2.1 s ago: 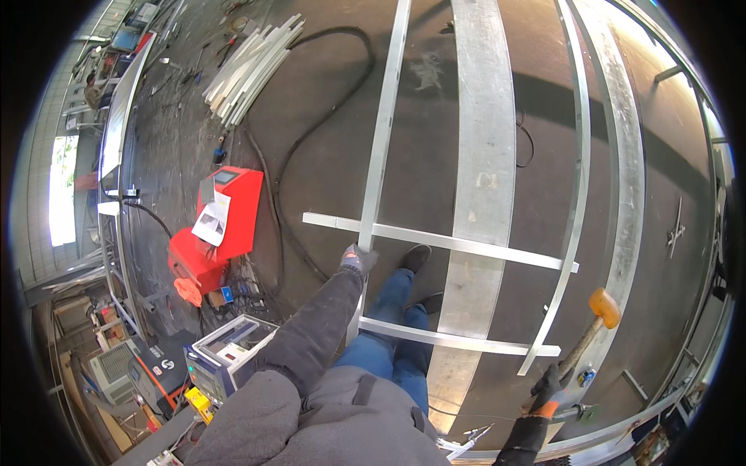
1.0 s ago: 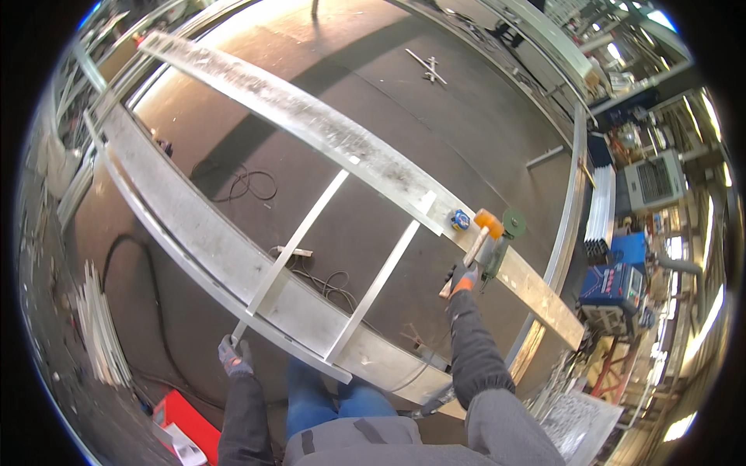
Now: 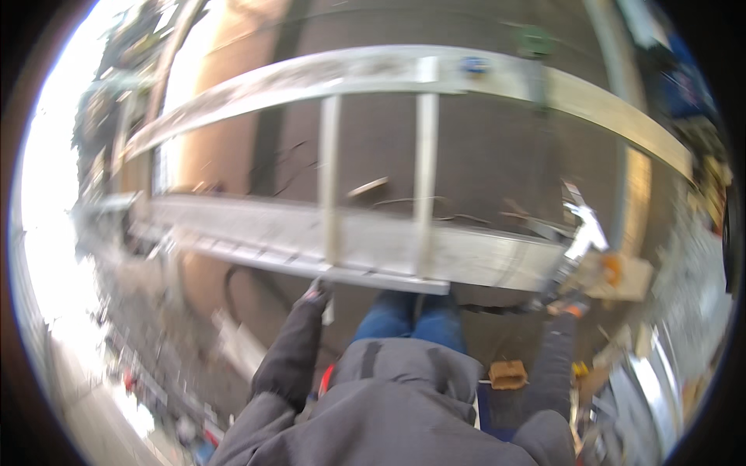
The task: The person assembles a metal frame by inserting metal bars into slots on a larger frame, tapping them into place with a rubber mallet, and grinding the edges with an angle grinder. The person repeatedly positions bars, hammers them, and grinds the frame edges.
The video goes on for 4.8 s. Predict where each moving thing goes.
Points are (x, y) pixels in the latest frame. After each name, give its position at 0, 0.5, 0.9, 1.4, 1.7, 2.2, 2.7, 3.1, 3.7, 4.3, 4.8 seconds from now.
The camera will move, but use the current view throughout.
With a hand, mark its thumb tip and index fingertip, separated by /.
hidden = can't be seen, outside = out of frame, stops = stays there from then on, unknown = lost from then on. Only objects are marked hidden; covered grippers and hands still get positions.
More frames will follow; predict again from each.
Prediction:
short square metal bar: (330, 192) (336, 196) (344, 184) (347, 210) (350, 236) (350, 233) (354, 295) (375, 388) (299, 175) (333, 119) (313, 122)
short square metal bar: (425, 169) (438, 173) (438, 173) (438, 173) (438, 173) (438, 173) (438, 173) (438, 173) (438, 173) (441, 163) (428, 160)
long slotted metal rail: (262, 259) (255, 252) (254, 249) (258, 243) (257, 243) (258, 241) (260, 240) (254, 239) (226, 251) (226, 251) (259, 258)
left hand: (329, 288)/(327, 281) (314, 272)/(320, 257) (326, 265)/(338, 257) (328, 256)/(341, 250) (333, 259)/(341, 248) (328, 256)/(340, 249) (331, 256)/(339, 246) (332, 258)/(337, 242) (314, 186)/(314, 181) (335, 144)/(322, 138) (402, 302)/(408, 283)
right hand: (580, 288)/(571, 287) (534, 301)/(528, 294) (336, 282)/(355, 272) (347, 308)/(359, 299) (352, 334)/(362, 324) (353, 311)/(362, 299) (351, 365)/(364, 358) (343, 421)/(349, 424) (383, 284)/(394, 275) (431, 209)/(451, 206) (427, 193)/(431, 199)

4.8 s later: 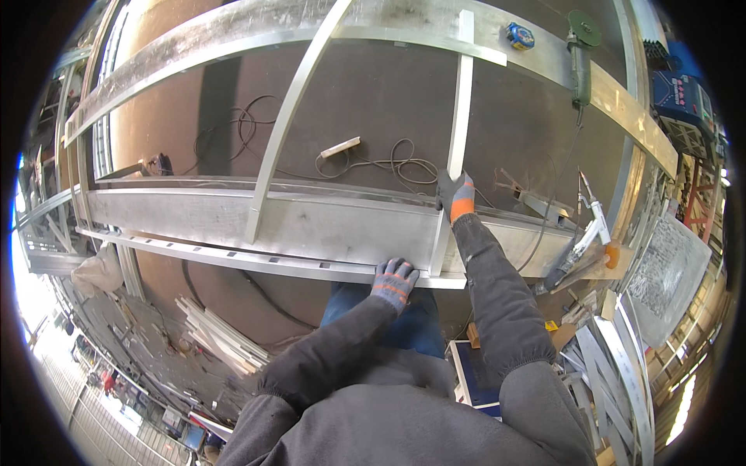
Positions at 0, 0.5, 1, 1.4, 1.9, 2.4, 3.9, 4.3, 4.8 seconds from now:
short square metal bar: (459, 140) (458, 144) (464, 152) (464, 152) (464, 152) (460, 163) (470, 79) (478, 47) (459, 115)
long slotted metal rail: (227, 257) (239, 260) (219, 264) (232, 272) (196, 267) (218, 277) (198, 257) stops
long slotted metal rail: (262, 41) (262, 41) (262, 41) (228, 47) (176, 64) (199, 38) (187, 52) (209, 25) outside
left hand: (410, 294)/(414, 273) (407, 291)/(413, 272) (420, 302)/(404, 292) (423, 282)/(422, 281) (425, 272)/(422, 274) (423, 294)/(421, 296) (482, 62)/(455, 57) (491, 59)/(467, 49) (478, 5)/(461, 15)
right hand: (438, 170)/(440, 176) (435, 164)/(437, 172) (472, 124)/(458, 122) (485, 70)/(470, 66) (495, 45)/(478, 53) (493, 24)/(481, 29) (494, 38)/(486, 45) (483, 21)/(471, 29) (492, 120)/(474, 128)

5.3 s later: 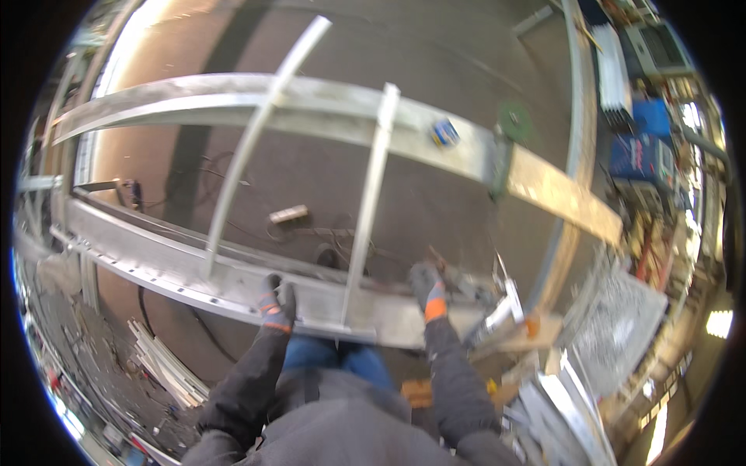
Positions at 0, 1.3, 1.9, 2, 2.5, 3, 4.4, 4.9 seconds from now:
orange rubber mallet: (520, 334) (525, 188) outside outside outside (426, 52) (502, 335) hidden
long slotted metal rail: (163, 287) (177, 289) (173, 291) (174, 291) (179, 296) (183, 297) (189, 290) (209, 296)
left hand: (288, 287)/(279, 280) (285, 300)/(282, 317) (292, 314)/(285, 325) (294, 314)/(287, 325) (293, 320)/(289, 326) (294, 317)/(293, 317) (283, 299)/(270, 320) (306, 306)/(294, 318)
right hand: (429, 266)/(418, 266) (532, 213)/(525, 213) (466, 6)/(471, 9) outside outside/(477, 1) (465, 51)/(480, 61) (489, 341)/(490, 342) (366, 209)/(368, 211)

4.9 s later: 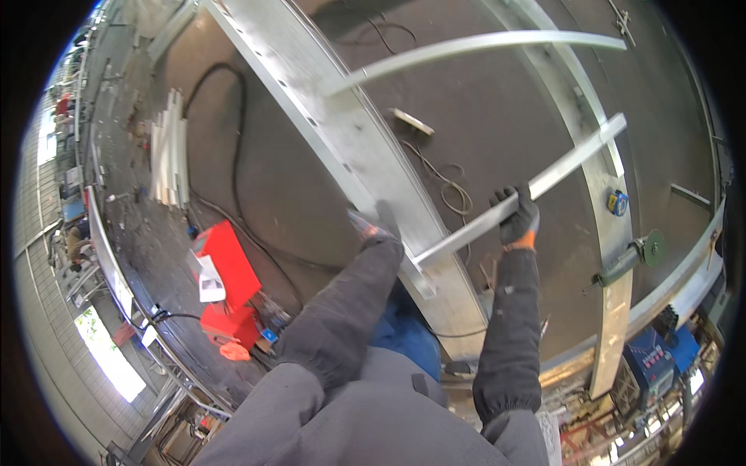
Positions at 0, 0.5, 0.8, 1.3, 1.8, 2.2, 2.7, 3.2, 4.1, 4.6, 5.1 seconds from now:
short square metal bar: (472, 43) (472, 43) (472, 43) (472, 43) (472, 43) (472, 43) outside (117, 101) (105, 72) (137, 36) (127, 47)
short square metal bar: (525, 193) (522, 193) (526, 186) (542, 234) (567, 150) (453, 68) (295, 6) (160, 100) (125, 81) (137, 96) (140, 62)
long slotted metal rail: (291, 116) (307, 135) (304, 131) (304, 130) (294, 111) (180, 20) stops
left hand: (374, 209)/(349, 209) (380, 203)/(345, 206) (381, 202)/(342, 204) (379, 204)/(348, 206) (373, 217)/(351, 214) (402, 219)/(377, 216) (257, 139)/(262, 127) (162, 96)/(172, 89) (110, 87)/(116, 84) (112, 106)/(116, 103) (125, 65)/(128, 63)
right hand: (526, 189)/(520, 192) (518, 178)/(519, 192) (513, 170)/(512, 184) (540, 212)/(538, 228) (544, 137)/(547, 142) (433, 63)/(448, 59) (308, 48)/(306, 35) (160, 92)/(156, 85) (134, 22)/(136, 23) (160, 12)/(161, 12) (153, 6)/(157, 8)

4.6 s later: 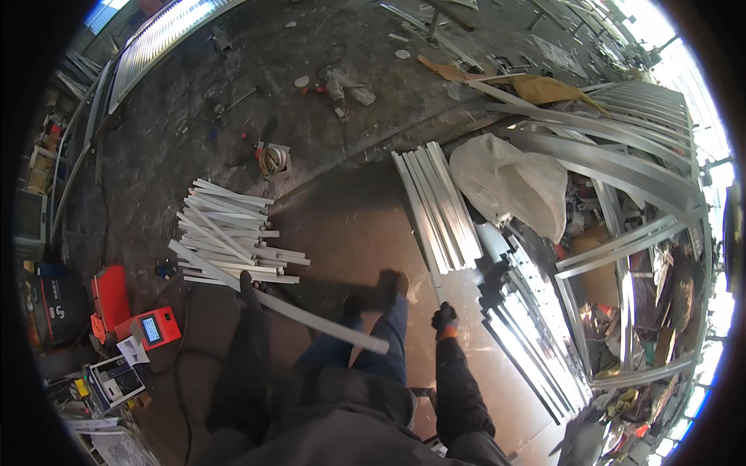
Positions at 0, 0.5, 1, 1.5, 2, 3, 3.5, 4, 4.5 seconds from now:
short square metal bar: (424, 242) (423, 190) hidden hidden hidden hidden hidden hidden hidden
short square metal bar: (268, 301) (345, 276) (338, 279) (238, 261) (218, 276) hidden hidden hidden hidden
left hand: (244, 272)/(250, 280) (348, 250)/(354, 252) (332, 279)/(330, 281) (350, 421)/(357, 420) (382, 402)/(386, 399) (331, 434)/(337, 427) outside/(371, 459) outside outside
right hand: (443, 303)/(441, 306) (473, 283)/(466, 285) (409, 305)/(413, 305) (274, 276)/(279, 264) (310, 277)/(316, 267) (209, 423)/(212, 421) (206, 408)/(206, 405) (187, 465)/(182, 461) outside

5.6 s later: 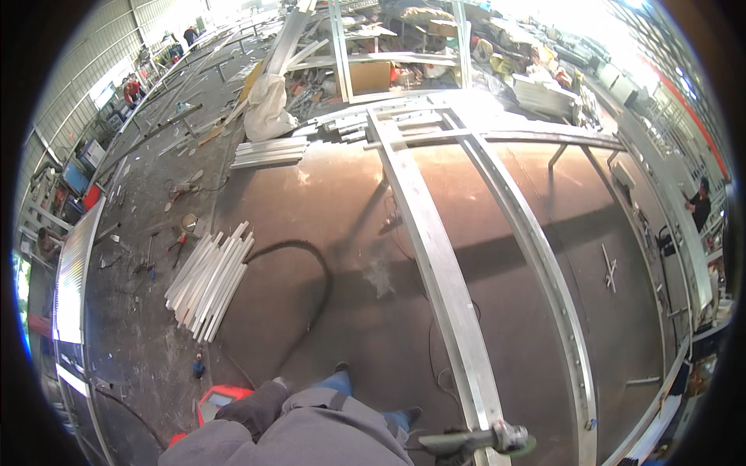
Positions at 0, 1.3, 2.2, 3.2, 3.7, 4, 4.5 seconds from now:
green angle grinder: (478, 442) (397, 126) (327, 116) (367, 135) stops
left hand: (301, 381)/(292, 382) (383, 137)/(382, 129) (317, 117)/(322, 128) (376, 137)/(382, 144) stops
right hand: (471, 424)/(468, 415) (397, 163)/(394, 166) (324, 136)/(325, 136) (368, 146)/(367, 150) (372, 140)/(372, 144) (370, 142)/(369, 145) (370, 143)/(369, 149)

